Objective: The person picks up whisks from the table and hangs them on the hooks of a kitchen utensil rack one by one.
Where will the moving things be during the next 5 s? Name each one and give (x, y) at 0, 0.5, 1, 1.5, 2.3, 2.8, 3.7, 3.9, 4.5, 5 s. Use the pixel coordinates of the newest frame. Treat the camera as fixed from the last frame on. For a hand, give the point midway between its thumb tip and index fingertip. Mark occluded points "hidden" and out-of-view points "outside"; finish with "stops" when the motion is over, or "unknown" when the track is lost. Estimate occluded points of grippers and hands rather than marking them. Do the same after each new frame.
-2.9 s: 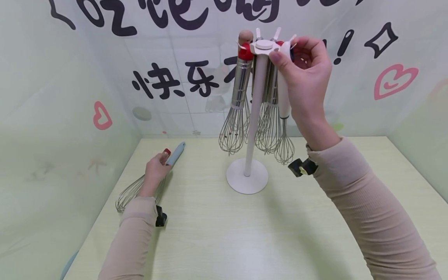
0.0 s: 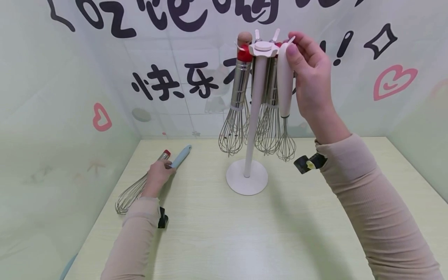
blue-handled whisk: (172, 166) (173, 163) (175, 158) (178, 149) (182, 138) (186, 128) (201, 118) (204, 116) (213, 114) (217, 114)
left hand: (168, 166) (168, 162) (170, 156) (172, 148) (177, 136) (180, 124) (195, 114) (199, 113) (207, 111) (211, 110)

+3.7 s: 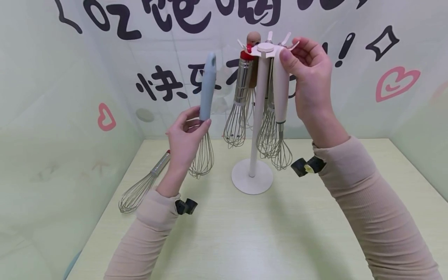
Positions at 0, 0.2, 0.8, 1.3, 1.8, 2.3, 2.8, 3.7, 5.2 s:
blue-handled whisk: (204, 118) (208, 116) (216, 114) (220, 114) (223, 113) (224, 113) (226, 113) (227, 111) (220, 110)
left hand: (199, 114) (202, 112) (210, 111) (214, 110) (217, 110) (219, 109) (221, 109) (223, 107) (218, 106)

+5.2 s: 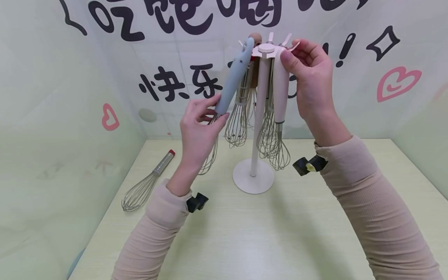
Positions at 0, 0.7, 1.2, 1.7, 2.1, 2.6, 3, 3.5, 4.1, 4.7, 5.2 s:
blue-handled whisk: (221, 110) (230, 114) (239, 114) (242, 113) (242, 107) stops
left hand: (219, 106) (227, 110) (233, 119) (235, 123) (226, 121) (213, 120) (205, 122) (194, 125) (181, 130) (170, 138) (161, 145)

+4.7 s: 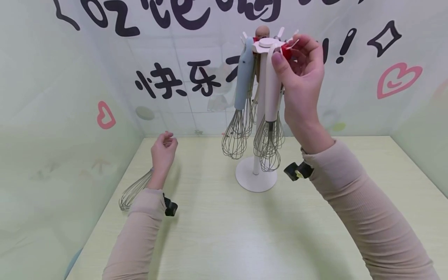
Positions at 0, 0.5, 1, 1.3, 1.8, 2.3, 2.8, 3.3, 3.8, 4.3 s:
steel whisk with red cap: (145, 179) (145, 179) (145, 179) (145, 179) (145, 179) (151, 172) (152, 171) (153, 172) (159, 166) (168, 158)
left hand: (168, 136) (158, 143) (151, 152) (149, 155) (148, 158) (150, 162) (152, 165) (155, 167) (158, 160) (167, 150)

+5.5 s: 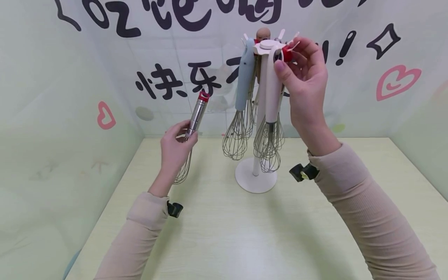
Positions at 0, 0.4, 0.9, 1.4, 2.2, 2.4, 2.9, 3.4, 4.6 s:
steel whisk with red cap: (190, 136) (194, 131) (203, 125) (212, 119) (229, 112) (233, 111) (236, 110) (235, 111) (243, 111)
left hand: (188, 127) (191, 121) (200, 115) (209, 109) (227, 104) (229, 102) (232, 102) (232, 102) (239, 106)

